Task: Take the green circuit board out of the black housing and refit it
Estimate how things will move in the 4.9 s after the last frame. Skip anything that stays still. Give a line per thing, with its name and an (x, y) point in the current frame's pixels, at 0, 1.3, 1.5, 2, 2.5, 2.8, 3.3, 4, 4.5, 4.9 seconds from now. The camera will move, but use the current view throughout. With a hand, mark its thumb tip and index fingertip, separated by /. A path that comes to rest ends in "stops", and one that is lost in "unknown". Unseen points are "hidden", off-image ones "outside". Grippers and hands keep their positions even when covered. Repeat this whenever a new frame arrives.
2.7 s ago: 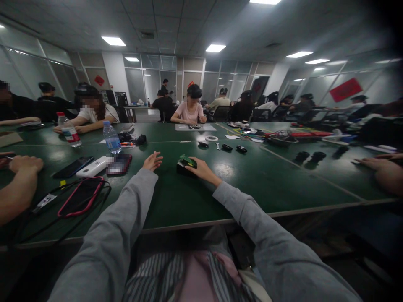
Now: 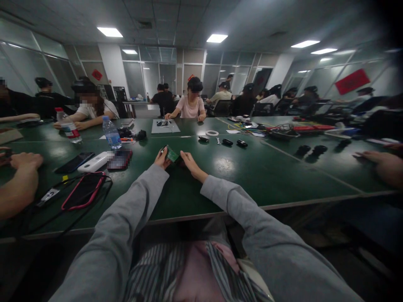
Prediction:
green circuit board: (172, 155) (171, 157) (171, 158) (168, 155) (164, 156) (166, 155) (168, 156) (167, 152) (176, 149) (178, 147)
black housing: (178, 162) (177, 155) (183, 148) (184, 152) (180, 158) stops
right hand: (181, 152)/(180, 154) (174, 163)/(178, 149) (179, 155)/(185, 144) (188, 150)/(187, 152) (186, 153)/(186, 156) (185, 154)/(185, 158) (187, 152)/(186, 155) (169, 164)/(167, 148) (176, 155)/(176, 145) (185, 147)/(182, 145)

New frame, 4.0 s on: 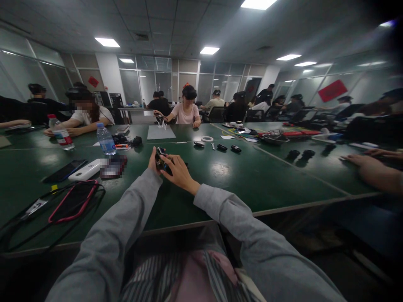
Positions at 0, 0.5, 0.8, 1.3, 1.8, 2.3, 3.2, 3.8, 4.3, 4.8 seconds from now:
green circuit board: (161, 159) (171, 155) (172, 154) (172, 153) (177, 157) (181, 160) (276, 158) (270, 159) (272, 159) (266, 163)
black housing: (178, 166) (178, 166) (178, 166) (178, 166) (178, 166) (179, 169) (266, 167) (261, 166) stops
left hand: (154, 147)/(165, 150) (163, 146)/(170, 147) (169, 151)/(168, 149) (172, 154)/(169, 148) (161, 152)/(162, 152) (161, 154)/(162, 154) (156, 155)/(157, 157) stops
right hand: (164, 171)/(161, 156) (171, 161)/(171, 152) (179, 154)/(176, 152) (174, 160)/(176, 154) unknown

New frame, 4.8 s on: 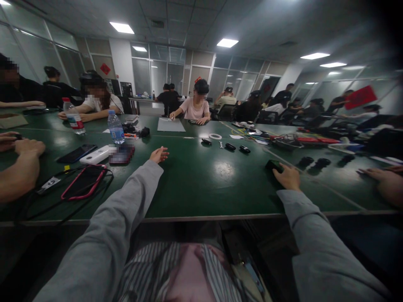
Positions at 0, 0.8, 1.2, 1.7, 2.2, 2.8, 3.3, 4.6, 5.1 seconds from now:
green circuit board: (277, 166) (179, 158) (178, 158) (177, 158) hidden hidden hidden (173, 155) (167, 152)
black housing: (272, 169) (176, 163) (180, 164) (181, 164) (181, 157) (183, 156) (181, 156) (188, 159) (184, 161)
left hand: (164, 146)/(167, 149) (177, 150)/(176, 148) (177, 149)/(177, 146) (176, 149)/(175, 145) (176, 147)/(182, 150) (177, 148)/(182, 152) (172, 148)/(180, 151) (166, 145)/(178, 148) (159, 142)/(171, 143)
right hand: (272, 168)/(279, 163) (176, 164)/(180, 150) (184, 156)/(182, 155) (180, 161)/(179, 156) (180, 164)/(184, 152) (179, 164)/(185, 152) (178, 164)/(183, 151) (192, 153)/(190, 157) (195, 152)/(193, 152)

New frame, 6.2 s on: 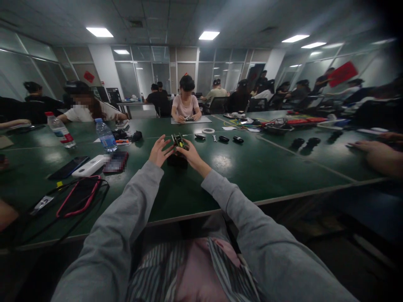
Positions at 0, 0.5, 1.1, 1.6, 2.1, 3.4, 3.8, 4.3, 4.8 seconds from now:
green circuit board: (179, 143) (182, 142) (178, 153) (236, 144) (265, 147) (179, 149) (174, 155) (175, 159) (174, 160)
black housing: (177, 160) (177, 160) (177, 161) (230, 153) (259, 151) (178, 156) (174, 161) (180, 164) (178, 155)
left hand: (164, 139)/(165, 135) (161, 148)/(161, 146) (161, 151)/(160, 149) (161, 153)/(160, 150) (161, 153)/(160, 150) (173, 151)/(170, 146) (170, 150)/(168, 147) (171, 149)/(170, 144) (174, 149)/(179, 152)
right hand: (178, 146)/(181, 139) (180, 146)/(183, 137) (178, 158)/(177, 146) (234, 148)/(237, 140) (265, 147)/(268, 143) (184, 156)/(183, 144) (173, 160)/(175, 149) (178, 153)/(176, 155) (178, 154)/(180, 153)

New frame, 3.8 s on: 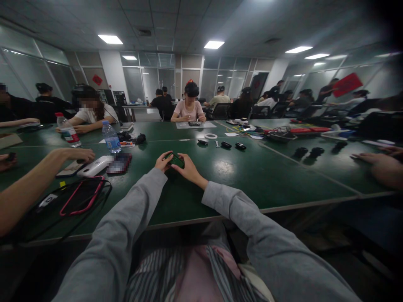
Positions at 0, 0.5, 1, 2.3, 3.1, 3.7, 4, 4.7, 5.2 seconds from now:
black housing: (177, 166) (183, 169) (181, 161) (180, 164) (183, 166) (182, 168) (183, 165) (187, 160) (188, 158)
left hand: (173, 156)/(171, 152) (174, 154)/(173, 149) (177, 155)/(181, 157) (177, 155)/(178, 153) (176, 155)/(178, 158) (177, 155)/(176, 156) (176, 155)/(179, 157) (176, 155)/(177, 156) (167, 152)/(172, 155)
right hand: (176, 165)/(178, 155) (181, 159)/(179, 160) (181, 160)/(182, 158) (184, 158)/(181, 159) (183, 158)/(182, 160) (182, 157)/(180, 160) (181, 160)/(184, 157) (186, 156)/(190, 152) (187, 156)/(192, 151)

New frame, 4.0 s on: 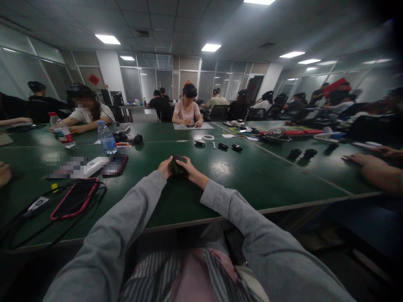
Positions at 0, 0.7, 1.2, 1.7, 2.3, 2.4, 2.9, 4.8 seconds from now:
green circuit board: (174, 168) (173, 165) (166, 162) (164, 160) (163, 157) (162, 156) (164, 155) (191, 147)
left hand: (174, 155)/(176, 157) (173, 156)/(175, 157) (164, 152)/(169, 155) (161, 150)/(168, 152) (158, 146)/(166, 149) (158, 146)/(166, 149) (158, 146)/(162, 144) (173, 154)/(170, 144)
right hand: (178, 160)/(181, 157) (183, 157)/(188, 153) (185, 157)/(190, 152) (182, 160)/(181, 159) (181, 162)/(179, 165) (181, 163)/(179, 164) (180, 164)/(177, 164) (194, 143)/(189, 145)

